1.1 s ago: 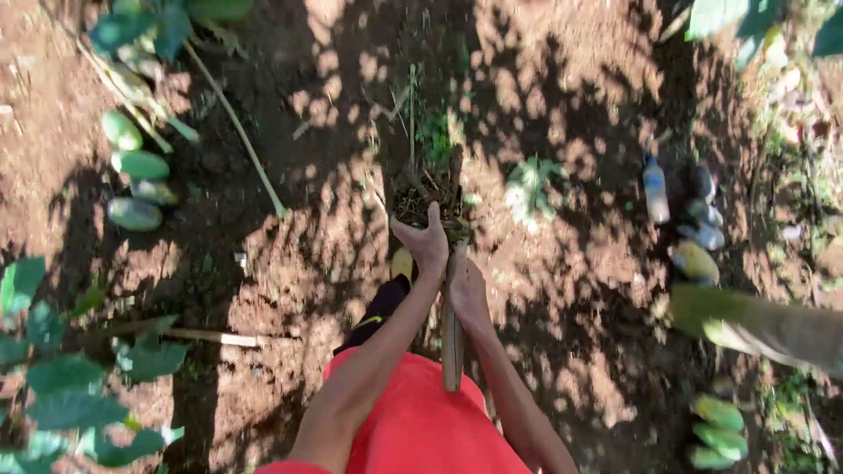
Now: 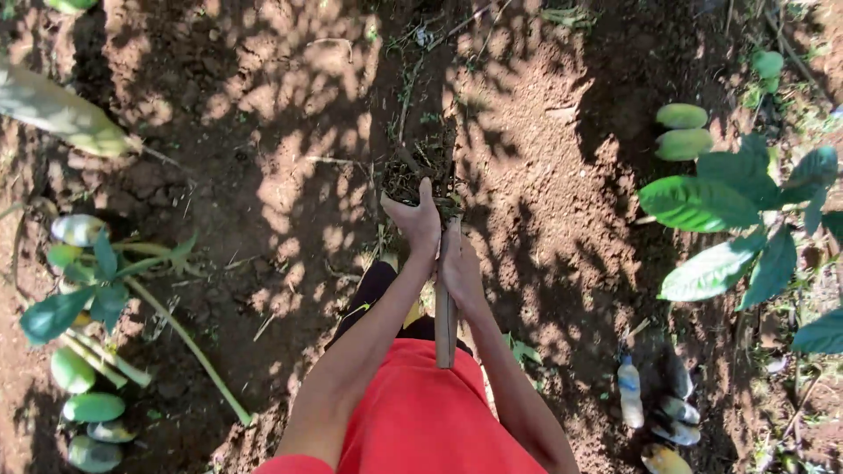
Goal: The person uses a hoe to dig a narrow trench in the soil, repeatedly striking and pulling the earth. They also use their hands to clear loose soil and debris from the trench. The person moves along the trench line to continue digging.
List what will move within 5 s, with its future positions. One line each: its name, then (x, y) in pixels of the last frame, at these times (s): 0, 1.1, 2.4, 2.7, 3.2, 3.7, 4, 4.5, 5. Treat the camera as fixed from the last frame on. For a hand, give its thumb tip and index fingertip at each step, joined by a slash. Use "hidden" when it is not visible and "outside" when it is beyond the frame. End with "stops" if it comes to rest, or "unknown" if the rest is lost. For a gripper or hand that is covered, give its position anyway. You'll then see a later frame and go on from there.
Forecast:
small hoe with wooden handle: (449, 250) outside outside outside outside outside outside outside outside
bunch of weeds and twigs: (416, 180) outside outside outside outside outside outside outside outside
left hand: (423, 176)/(378, 191) outside outside outside outside outside outside outside outside
right hand: (459, 222)/(442, 248) outside outside outside outside outside outside outside outside

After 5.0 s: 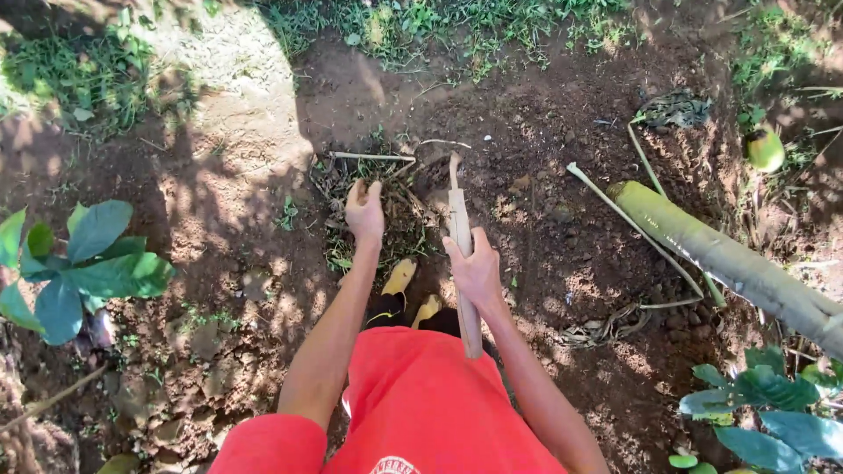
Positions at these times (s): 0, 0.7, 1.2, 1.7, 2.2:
left hand: (383, 180)/(364, 178) (427, 163)/(419, 160) (416, 176)/(418, 160) (422, 154)/(410, 145) (415, 167)/(420, 156)
right hand: (446, 239)/(455, 243) (452, 229)/(460, 233) (441, 230)/(451, 232) (448, 224)/(456, 229) (453, 222)/(459, 226)

